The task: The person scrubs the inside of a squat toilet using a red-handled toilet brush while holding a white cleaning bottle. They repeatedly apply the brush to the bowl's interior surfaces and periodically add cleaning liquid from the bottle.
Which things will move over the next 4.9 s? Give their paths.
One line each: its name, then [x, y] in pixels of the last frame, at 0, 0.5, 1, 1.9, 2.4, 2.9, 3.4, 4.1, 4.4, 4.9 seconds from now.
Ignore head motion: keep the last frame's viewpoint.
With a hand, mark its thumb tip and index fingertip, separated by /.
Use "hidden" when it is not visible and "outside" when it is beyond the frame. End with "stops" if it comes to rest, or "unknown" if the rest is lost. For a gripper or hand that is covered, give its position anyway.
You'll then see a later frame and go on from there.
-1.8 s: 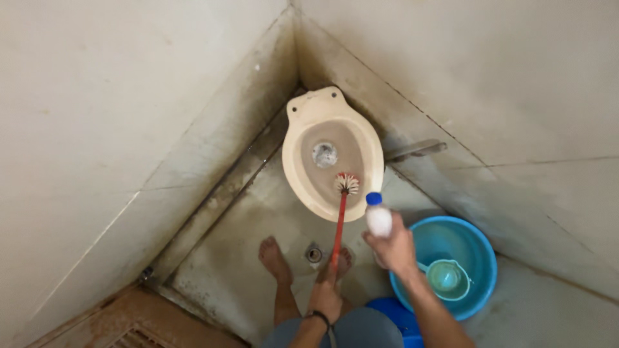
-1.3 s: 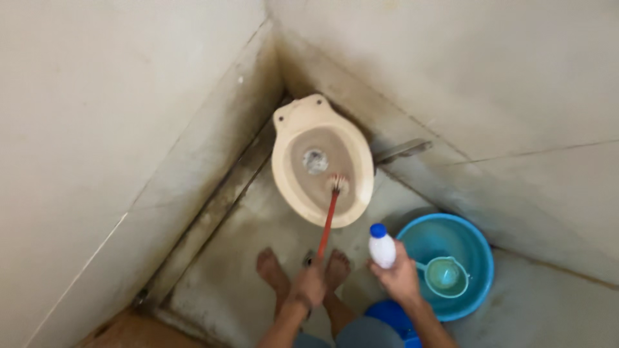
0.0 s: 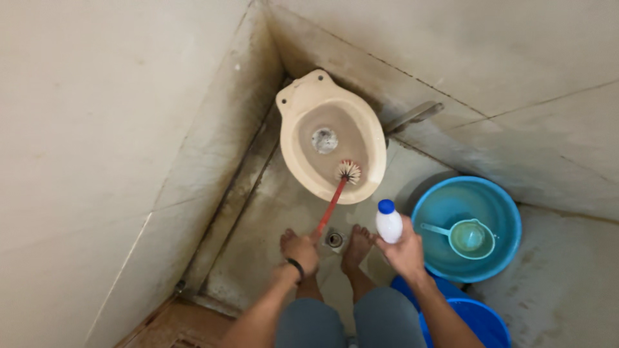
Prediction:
red-handled toilet brush: [329, 211] [334, 205] [359, 216] [326, 252] [305, 237] [325, 246] [300, 232] [328, 215] [313, 202] [296, 153]
white bottle with blue cap: [390, 227] [392, 225] [390, 224] [388, 245] [398, 266] [400, 264] [403, 262] [408, 258] [402, 256] [373, 241]
left hand: [312, 244]/[317, 230] [320, 251]/[323, 240] [348, 274]/[344, 250] [295, 317]/[298, 304] [291, 302]/[291, 279] [310, 303]/[308, 282] [302, 279]/[297, 275] [345, 265]/[335, 250] [325, 247]/[315, 232] [299, 199]/[292, 186]
right hand: [373, 234]/[390, 216] [379, 236]/[397, 219] [381, 228]/[392, 208] [378, 254]/[392, 233] [383, 272]/[401, 255] [386, 275]/[401, 254] [389, 272]/[401, 247] [394, 267]/[404, 246] [390, 268]/[400, 246] [363, 257]/[372, 238]

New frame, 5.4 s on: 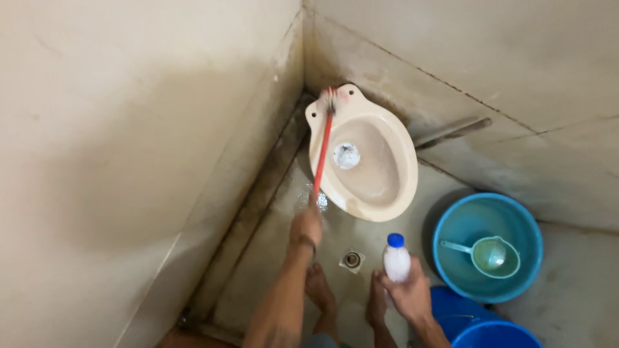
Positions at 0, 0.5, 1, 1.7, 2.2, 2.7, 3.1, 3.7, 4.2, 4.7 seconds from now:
red-handled toilet brush: [321, 162] [311, 202] [321, 210] [327, 185] [380, 201] [392, 211] [375, 232] [346, 249] [317, 183] [362, 188]
white bottle with blue cap: [397, 264] [404, 289] [405, 287] [408, 300] [425, 293] [433, 218] [409, 204] [373, 174] [407, 220] [415, 269]
left hand: [315, 203]/[312, 202] [306, 252]/[303, 231] [308, 249]/[308, 231] [310, 236]/[312, 211] [369, 259]/[365, 231] [385, 268]/[378, 245] [379, 281]/[369, 259] [331, 302]/[327, 275] [306, 247]/[305, 221] [362, 225]/[362, 226]
right hand: [385, 282]/[398, 266] [389, 294]/[406, 279] [388, 295]/[407, 281] [389, 300]/[408, 288] [404, 301]/[423, 292] [423, 228]/[434, 204] [405, 218]/[410, 196] [378, 193]/[385, 168] [394, 231]/[408, 216] [400, 280]/[416, 268]

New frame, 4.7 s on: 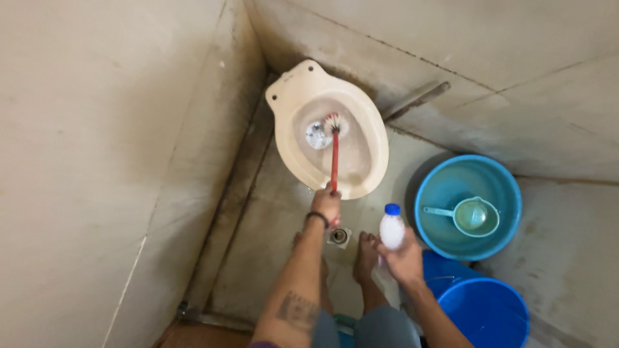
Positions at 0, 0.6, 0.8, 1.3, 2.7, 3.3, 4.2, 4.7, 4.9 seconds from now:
red-handled toilet brush: [335, 162] [351, 169] [356, 210] [325, 213] [351, 225] [320, 203] [294, 201] [294, 175] [277, 169]
white bottle with blue cap: [392, 233] [404, 246] [410, 254] [423, 252] [431, 242] [428, 243] [406, 235] [395, 238] [385, 233]
left hand: [339, 199]/[340, 200] [357, 213]/[354, 216] [358, 266]/[349, 244] [305, 268]/[305, 267] [346, 280]/[342, 263] [329, 246]/[328, 241] [305, 255]/[297, 242] [292, 225]/[287, 211] [280, 220]/[275, 202]
right hand: [378, 246]/[393, 233] [392, 260]/[405, 245] [398, 262]/[412, 246] [408, 259]/[423, 244] [415, 252]/[429, 235] [418, 257]/[429, 241] [394, 245]/[406, 230] [380, 250]/[390, 234] [371, 247]/[383, 235]

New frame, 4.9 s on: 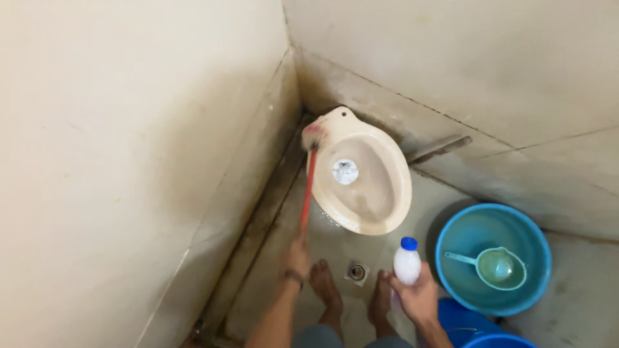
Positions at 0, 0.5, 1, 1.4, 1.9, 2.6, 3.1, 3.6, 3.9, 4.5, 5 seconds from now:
red-handled toilet brush: [308, 193] [304, 179] [327, 177] [363, 184] [371, 178] [348, 213] [341, 198] [309, 174] [309, 192] [307, 179] [305, 187]
white bottle with blue cap: [406, 268] [398, 280] [407, 250] [436, 241] [458, 235] [469, 236] [444, 235] [401, 246] [389, 262] [383, 265] [378, 270]
left hand: [305, 242]/[302, 224] [299, 219]/[298, 220] [328, 219]/[328, 222] [362, 211]/[362, 212] [382, 211]/[381, 215] [363, 265]/[352, 250] [346, 237]/[347, 249] [308, 224]/[308, 225] [305, 241]/[299, 226] [299, 231]/[296, 210] [300, 236]/[296, 212]
right hand: [392, 280]/[404, 270] [382, 282]/[401, 272] [390, 257]/[406, 244] [418, 247]/[431, 230] [442, 244]/[455, 227] [452, 243]/[463, 224] [427, 247]/[439, 229] [381, 253]/[395, 238] [370, 270]/[387, 255] [365, 275]/[381, 260] [363, 279]/[377, 260]

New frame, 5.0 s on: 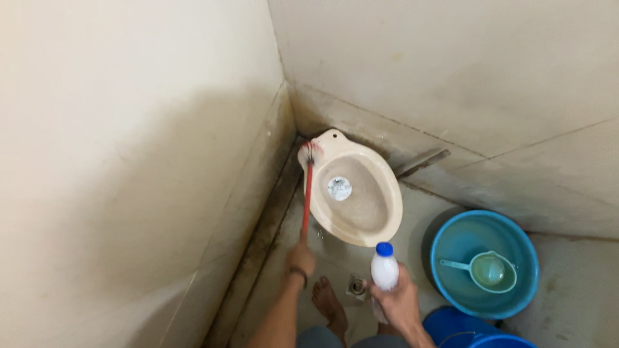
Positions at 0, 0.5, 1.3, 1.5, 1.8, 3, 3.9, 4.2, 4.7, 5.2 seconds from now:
red-handled toilet brush: [307, 203] [309, 212] [337, 223] [331, 216] [355, 220] [380, 201] [395, 208] [408, 225] [398, 213] [356, 191]
white bottle with blue cap: [384, 276] [386, 281] [350, 266] [348, 288] [366, 311] [363, 301] [352, 295] [348, 296] [345, 291] [324, 270]
left hand: [306, 251]/[300, 227] [307, 264]/[304, 241] [359, 306]/[346, 280] [355, 300]/[344, 279] [374, 315]/[365, 285] [364, 302]/[356, 285] [362, 301]/[344, 280] [359, 300]/[339, 278] [355, 298]/[337, 277] [335, 282]/[318, 258]
right hand: [370, 286]/[382, 267] [368, 287]/[383, 270] [331, 285]/[340, 263] [342, 312]/[340, 275] [354, 269]/[349, 257] [396, 223]/[391, 216] [418, 241]/[422, 244] [430, 254]/[432, 260] [421, 244]/[419, 239] [369, 223]/[369, 224]

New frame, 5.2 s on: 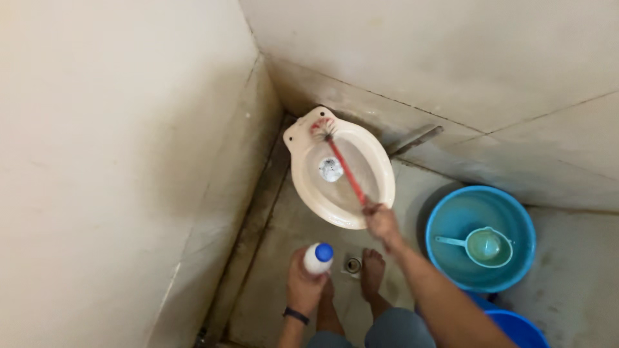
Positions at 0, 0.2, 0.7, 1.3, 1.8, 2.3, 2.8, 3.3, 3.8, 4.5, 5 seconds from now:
red-handled toilet brush: [349, 176] [325, 207] [329, 201] [320, 188] [309, 215] [311, 209] [325, 191] [340, 202] [317, 200] [323, 190] [318, 170]
white bottle with blue cap: [316, 260] [296, 250] [287, 256] [278, 250] [275, 251] [274, 254] [277, 244] [279, 254] [279, 251] [277, 252] [275, 255]
left hand: [328, 271]/[310, 248] [309, 263]/[291, 241] [298, 267]/[283, 244] [290, 263]/[275, 243] [288, 260]/[274, 239] [287, 261]/[272, 240] [290, 255]/[275, 235] [293, 260]/[280, 241] [295, 261]/[282, 242] [292, 261]/[280, 243] [290, 263]/[276, 245]
right hand: [364, 209]/[364, 210] [341, 241]/[343, 244] [336, 223]/[332, 229] [326, 216]/[326, 220] [317, 237]/[318, 230] [316, 241]/[313, 242] [331, 224]/[327, 234] [344, 231]/[335, 244] [319, 226]/[315, 239] [330, 212]/[328, 215] [327, 195]/[328, 193]

